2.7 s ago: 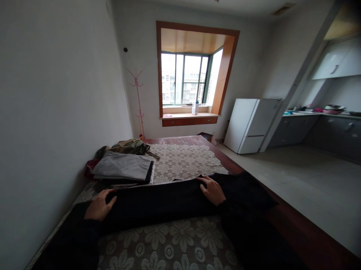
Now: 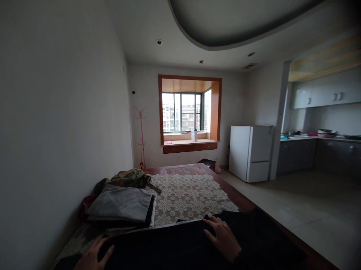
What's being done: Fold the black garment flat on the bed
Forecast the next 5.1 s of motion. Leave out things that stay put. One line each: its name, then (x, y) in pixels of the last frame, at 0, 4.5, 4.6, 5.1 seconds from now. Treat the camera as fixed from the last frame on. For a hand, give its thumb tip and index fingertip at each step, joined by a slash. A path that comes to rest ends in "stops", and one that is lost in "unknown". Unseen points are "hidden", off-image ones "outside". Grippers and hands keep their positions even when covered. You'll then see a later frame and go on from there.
right hand: (207, 231)/(204, 221) (209, 236)/(202, 219) (201, 243)/(194, 223) (171, 268)/(170, 238)

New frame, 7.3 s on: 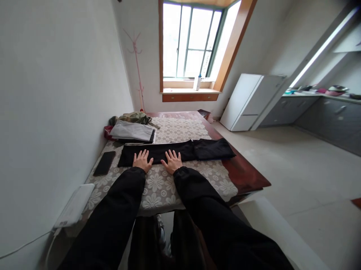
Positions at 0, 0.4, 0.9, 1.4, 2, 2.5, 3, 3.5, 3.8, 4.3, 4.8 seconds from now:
left hand: (152, 159)/(149, 151) (152, 158)/(149, 152) (155, 156)/(155, 148) (159, 154)/(158, 146) (159, 154)/(159, 147) (158, 154)/(159, 147) (158, 154)/(159, 147) (158, 157)/(159, 149) (157, 160)/(157, 152) (153, 169)/(154, 160) (131, 174)/(134, 170)
right hand: (161, 161)/(165, 152) (163, 160)/(166, 152) (164, 155)/(163, 149) (162, 153)/(163, 146) (162, 154)/(162, 146) (162, 155)/(163, 147) (162, 155)/(162, 147) (162, 157)/(163, 150) (163, 161)/(164, 153) (169, 170)/(169, 160) (199, 174)/(197, 165)

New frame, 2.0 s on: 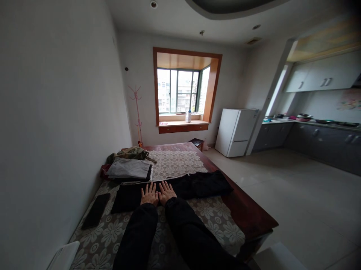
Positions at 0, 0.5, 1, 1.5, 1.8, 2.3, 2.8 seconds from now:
left hand: (156, 193)/(156, 184) (155, 194)/(156, 184) (155, 194)/(156, 185) (155, 197)/(156, 188) (154, 201)/(154, 191) (150, 214)/(151, 202) (124, 224)/(129, 217)
right hand: (159, 194)/(160, 184) (159, 194)/(160, 184) (159, 195)/(160, 185) (159, 198)/(161, 188) (160, 202)/(162, 192) (168, 214)/(167, 200) (200, 217)/(196, 205)

